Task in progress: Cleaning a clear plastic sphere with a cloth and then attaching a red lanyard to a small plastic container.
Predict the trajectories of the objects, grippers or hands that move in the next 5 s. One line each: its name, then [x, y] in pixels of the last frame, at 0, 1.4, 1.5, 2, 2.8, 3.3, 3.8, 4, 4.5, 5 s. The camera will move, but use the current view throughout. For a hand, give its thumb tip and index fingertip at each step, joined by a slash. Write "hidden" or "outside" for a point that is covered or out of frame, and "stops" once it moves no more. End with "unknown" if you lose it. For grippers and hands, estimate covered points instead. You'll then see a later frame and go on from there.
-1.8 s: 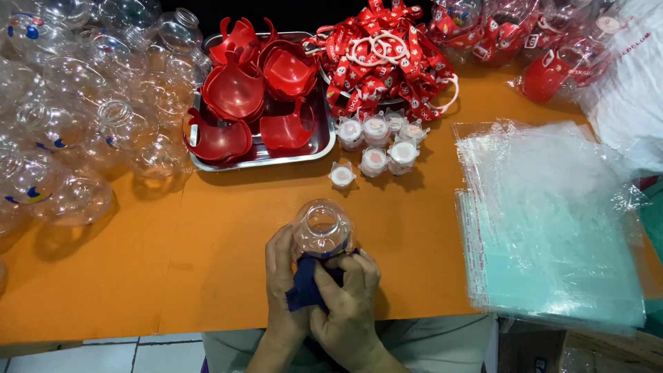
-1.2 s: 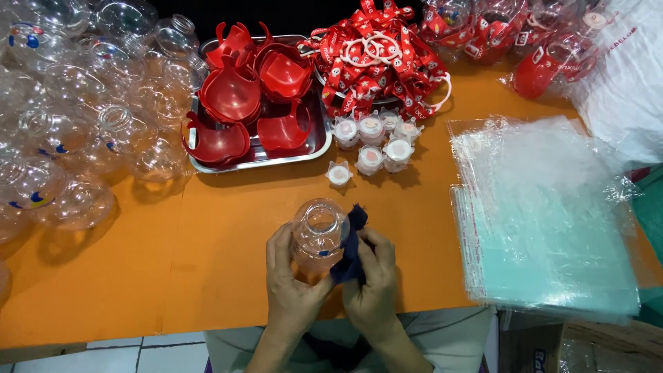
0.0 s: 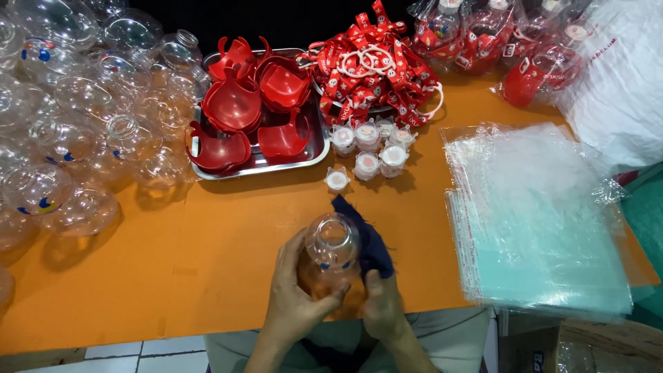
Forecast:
clear gourd-shaped plastic bottle: [330, 261] [321, 266] [318, 268] [326, 260] [327, 260] [311, 246] [301, 252] [303, 263] [295, 263] [294, 249]
dark blue cloth: [368, 240] [362, 269] [358, 271] [364, 268] [365, 268] [334, 254] [324, 252] [334, 254] [333, 288] [336, 272]
left hand: [345, 285]/[311, 229] [295, 266]/[289, 232] [288, 268]/[298, 234] [320, 278]/[309, 244] [322, 290]/[317, 238] [311, 269]/[310, 236] [283, 269]/[306, 241] [267, 280]/[302, 241] [275, 301]/[289, 244] [302, 285]/[285, 239]
right hand: [373, 267]/[353, 231] [370, 283]/[350, 251] [369, 285]/[352, 252] [373, 275]/[351, 249] [377, 274]/[360, 248] [332, 291]/[337, 249] [333, 271]/[326, 235] [352, 251]/[329, 236] [354, 273]/[324, 256] unknown

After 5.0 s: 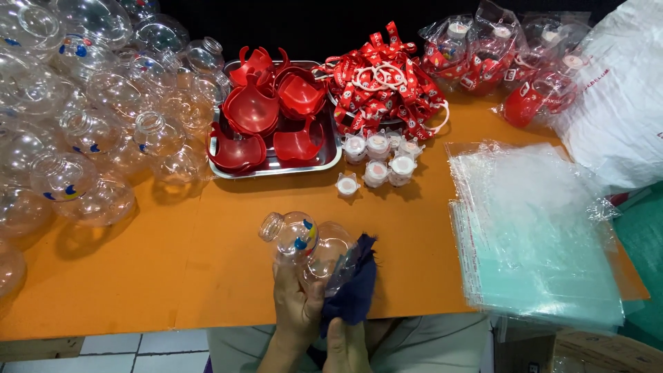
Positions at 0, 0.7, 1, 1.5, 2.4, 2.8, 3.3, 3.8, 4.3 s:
clear gourd-shaped plastic bottle: [311, 249] [356, 275] [365, 290] [358, 312] [335, 212] [326, 197] [322, 203] [321, 193] [307, 193]
dark blue cloth: [350, 272] [358, 245] [351, 247] [353, 265] [355, 235] [362, 237] [350, 248] [345, 251] [328, 253]
left hand: [319, 282]/[302, 239] [353, 304]/[354, 274] [353, 312]/[367, 278] [341, 298]/[350, 303] [322, 227]/[331, 209] [328, 220]/[315, 173] [301, 223]/[307, 176] [308, 224]/[298, 172] [298, 221]/[292, 168]

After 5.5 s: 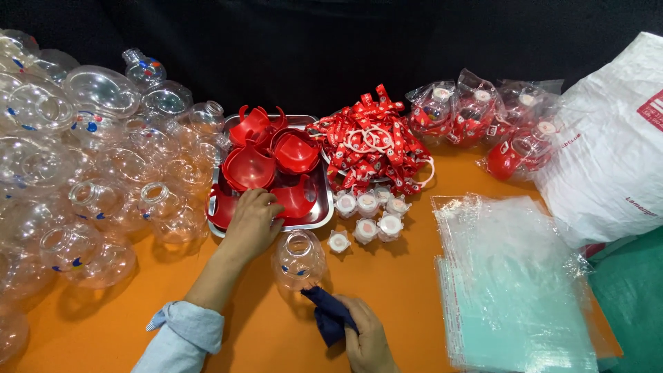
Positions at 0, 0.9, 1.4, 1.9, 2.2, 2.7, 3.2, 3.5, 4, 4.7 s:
dark blue cloth: [330, 314] [364, 286] [367, 287] [380, 273] [376, 290] [382, 269] [380, 292] [392, 269] [397, 292] [415, 294]
red plastic shell with prongs: [293, 200] [262, 232] [365, 271] [374, 304] [376, 280] [380, 305] [376, 285] [382, 310] [372, 298] [370, 320]
left hand: [283, 219]/[282, 211] [235, 250]/[240, 238] [356, 295]/[359, 277] [375, 312]/[388, 313] [362, 293]/[373, 272] [380, 315]/[390, 323] [367, 301]/[381, 287] [369, 308]/[380, 321] [353, 292]/[355, 279] [350, 294]/[383, 285]
right hand: [352, 330]/[333, 298] [380, 299]/[378, 281] [382, 319]/[378, 283] [395, 277]/[379, 256] [374, 317]/[380, 278] [400, 271]/[377, 253] [385, 309]/[385, 270] [410, 275]/[388, 253] [417, 276]/[410, 311] [432, 281]/[420, 271]

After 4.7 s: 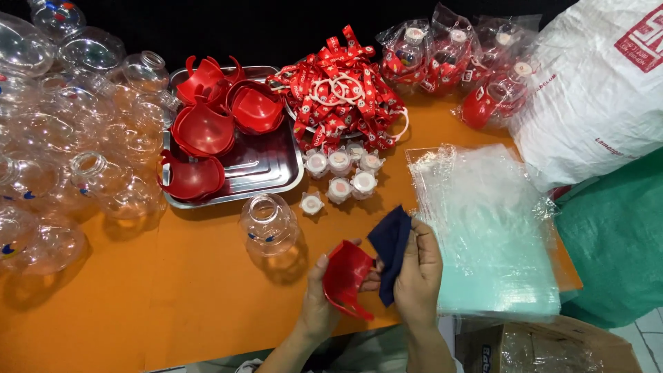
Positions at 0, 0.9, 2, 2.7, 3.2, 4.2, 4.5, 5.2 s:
dark blue cloth: [391, 249] [339, 258] [340, 259] [327, 279] [327, 304] [330, 294] [329, 278] [328, 265]
red plastic shell with prongs: [347, 278] [330, 273] [328, 275] [329, 275] [335, 277] [333, 275] [331, 284] [331, 278]
left hand: [324, 256]/[359, 243] [318, 247]/[345, 248] [315, 249]/[343, 248] [318, 251]/[342, 261] [318, 252]/[358, 258] [320, 253]/[355, 258] [319, 253]/[345, 256] [315, 251]/[331, 252]
right hand: [408, 235]/[395, 226] [338, 264]/[334, 252] [337, 258]/[337, 250] [327, 288]/[318, 281] [342, 312]/[325, 305] [323, 293]/[313, 289] [322, 268]/[323, 262] [323, 249]/[333, 254]

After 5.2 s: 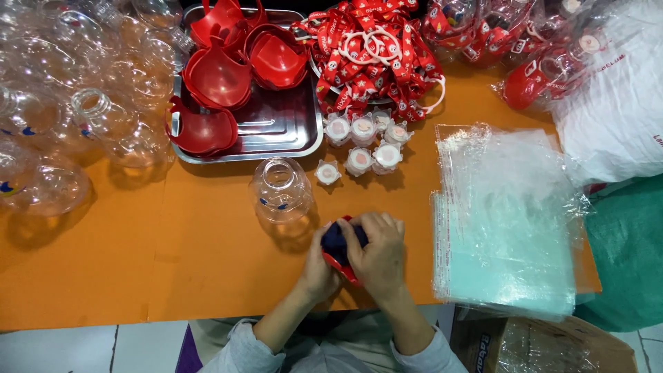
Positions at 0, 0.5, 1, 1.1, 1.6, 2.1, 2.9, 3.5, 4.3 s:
dark blue cloth: [342, 241] [344, 257] [354, 239] [354, 241] [347, 262] [410, 226] [358, 214] [361, 212] [391, 208]
red plastic shell with prongs: [341, 253] [342, 249] [351, 256] [352, 256] [349, 247] [372, 232] [350, 242] [352, 239] [377, 243]
left hand: [326, 224]/[343, 226] [327, 226]/[349, 239] [330, 224]/[354, 228] [333, 225]/[364, 225] [333, 221]/[364, 235] [350, 233]/[363, 232] [342, 233]/[358, 226] [333, 234]/[346, 233] [352, 252]/[366, 254]
right hand: [339, 225]/[348, 231] [344, 247]/[343, 237] [368, 228]/[366, 220] [370, 238]/[366, 227] [347, 283]/[349, 261] [396, 233]/[396, 220] [341, 256]/[359, 212] [345, 252]/[359, 209] [412, 240]/[398, 214]

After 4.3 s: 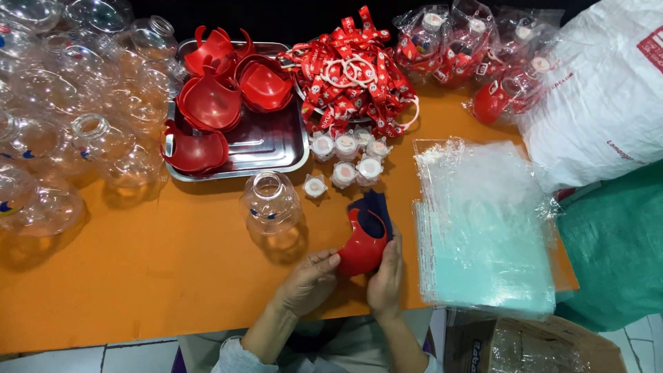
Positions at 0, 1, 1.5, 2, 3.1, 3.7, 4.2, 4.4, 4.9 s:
dark blue cloth: [373, 214] [366, 230] [332, 230] [342, 245] [378, 208] [400, 204] [370, 244] [371, 244] [357, 232]
red plastic shell with prongs: [362, 249] [342, 245] [333, 257] [335, 268] [356, 257] [357, 255] [356, 259] [358, 261] [336, 242]
left hand: [338, 258]/[352, 259] [351, 263]/[356, 256] [348, 268]/[355, 261] [353, 274]/[356, 274] [357, 274]/[369, 266] [357, 272]/[367, 265] [359, 273]/[369, 269] [358, 275]/[370, 266] [337, 254]/[348, 257]
right hand: [393, 243]/[380, 220] [353, 285]/[354, 253] [347, 264]/[324, 244] [328, 251]/[328, 247] [398, 188]/[387, 200] [420, 182]/[409, 195] [373, 222]/[362, 242] [370, 219]/[364, 244] [354, 256]/[359, 229]

